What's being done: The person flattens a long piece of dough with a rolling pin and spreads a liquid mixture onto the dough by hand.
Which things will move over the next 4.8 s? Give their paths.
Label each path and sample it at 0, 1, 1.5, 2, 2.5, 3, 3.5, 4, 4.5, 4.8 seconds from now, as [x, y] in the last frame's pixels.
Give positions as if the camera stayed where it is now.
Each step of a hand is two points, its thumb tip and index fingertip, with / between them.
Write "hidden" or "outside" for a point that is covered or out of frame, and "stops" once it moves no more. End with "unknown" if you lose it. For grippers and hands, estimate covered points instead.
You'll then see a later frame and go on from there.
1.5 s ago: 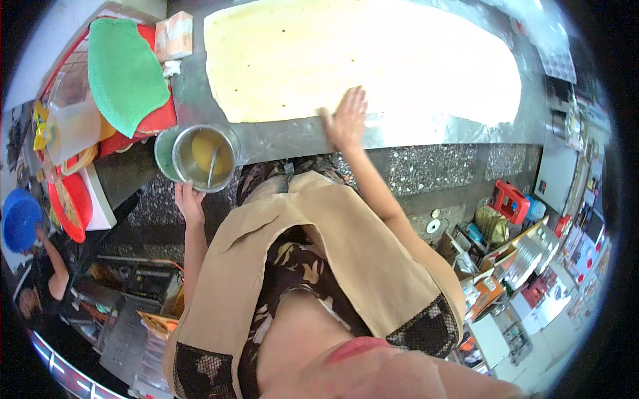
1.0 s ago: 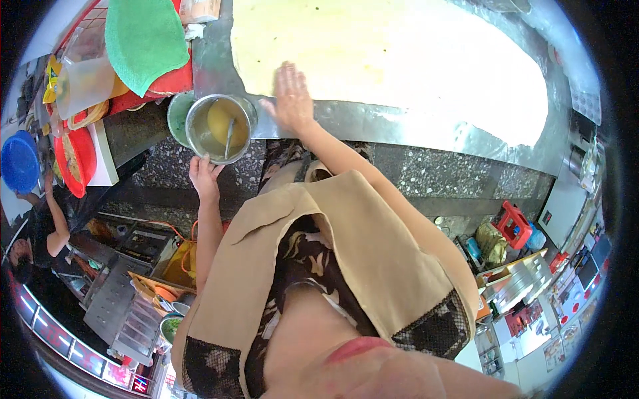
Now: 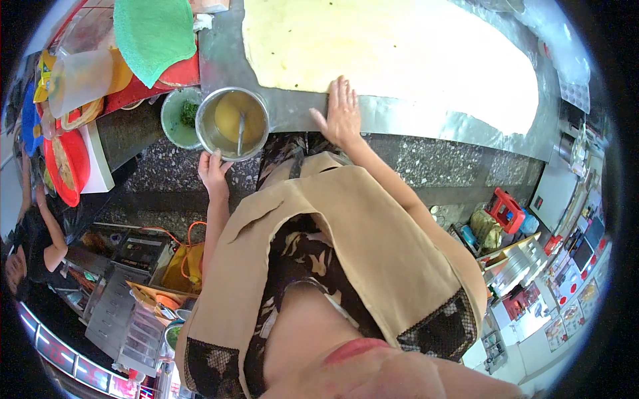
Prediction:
metal pot with handle: [233, 123] [224, 124] [226, 128] [231, 125] [228, 121] [223, 121] [217, 123] [222, 123] [221, 126] [227, 120]
left hand: [215, 150]/[218, 149] [209, 150]/[211, 147] [209, 153]/[211, 155] [211, 151]/[216, 154] [209, 147]/[212, 144] [205, 144]/[207, 143] [201, 148]/[204, 147] [204, 146]/[206, 147] [202, 151]/[205, 149] [208, 145]/[211, 143]
right hand: [314, 107]/[338, 81] [318, 57]/[332, 27] outside [397, 31]/[415, 19] [398, 88]/[425, 72] [395, 101]/[419, 83] [444, 89]/[411, 79] outside [404, 14]/[432, 11] [409, 81]/[438, 73]

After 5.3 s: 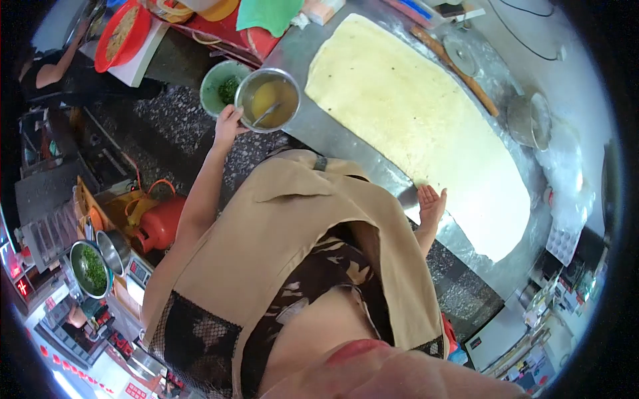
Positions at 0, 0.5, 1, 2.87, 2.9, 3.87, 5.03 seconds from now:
metal pot with handle: [268, 100] [269, 107] [276, 106] outside outside hidden hidden
round metal lid: [460, 55] [468, 53] [387, 53] outside outside hidden hidden
translucent plastic oil pitcher: [208, 5] [208, 5] [208, 5] [208, 5] [208, 5] [208, 5] outside
left hand: [240, 109]/[243, 112] [241, 112]/[243, 116] [247, 113]/[250, 119] outside outside unknown
right hand: [448, 190]/[429, 184] [465, 68]/[472, 64] [396, 67]/[393, 54] [233, 27]/[240, 27] [227, 41]/[234, 42] [328, 145]/[326, 137] [452, 177]/[449, 173]

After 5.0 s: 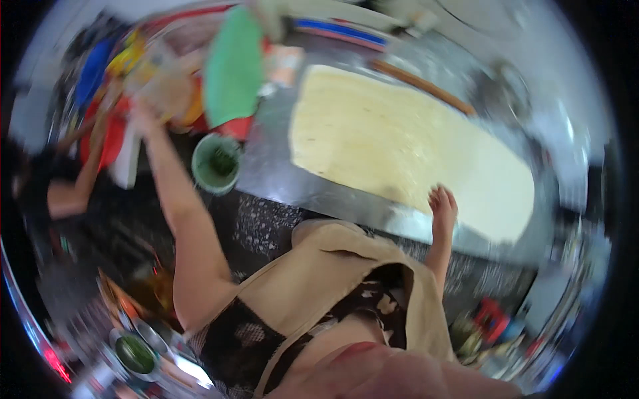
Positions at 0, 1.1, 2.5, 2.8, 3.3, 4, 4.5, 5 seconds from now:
translucent plastic oil pitcher: [165, 90] [448, 184] [483, 192] [481, 192] [478, 193] [474, 196] [463, 214] [409, 237]
left hand: [145, 101]/[137, 102] [424, 201]/[425, 194] [479, 193]/[470, 196] [475, 194]/[468, 196] [472, 195]/[463, 198] [465, 210]/[455, 213] [447, 235]/[444, 250] [358, 276]/[372, 266]
right hand: [439, 189]/[435, 184] [470, 173]/[485, 165] [489, 200]/[499, 193] [487, 199]/[498, 192] [484, 199]/[497, 190] [464, 190]/[477, 174] [508, 200]/[518, 202] unknown

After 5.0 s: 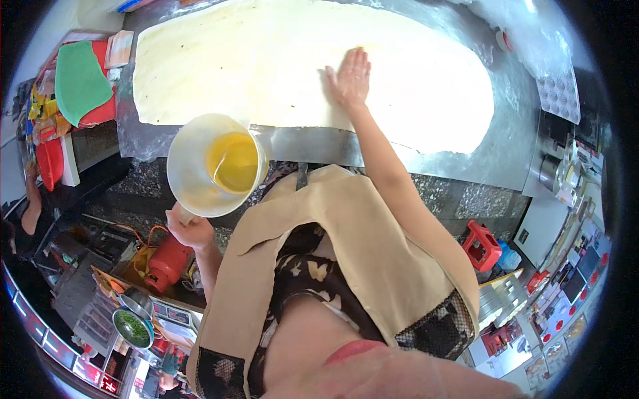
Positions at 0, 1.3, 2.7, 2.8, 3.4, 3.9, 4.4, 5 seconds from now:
translucent plastic oil pitcher: [217, 165] [206, 168] [206, 174] [199, 174] [197, 172] [208, 175] [208, 178] [216, 183]
left hand: [164, 214]/[185, 202] [161, 212]/[174, 203] [183, 204]/[167, 203] [172, 209]/[162, 204] [180, 200]/[162, 201] [170, 217]/[171, 201] [170, 222]/[170, 204] [183, 230]/[182, 211]

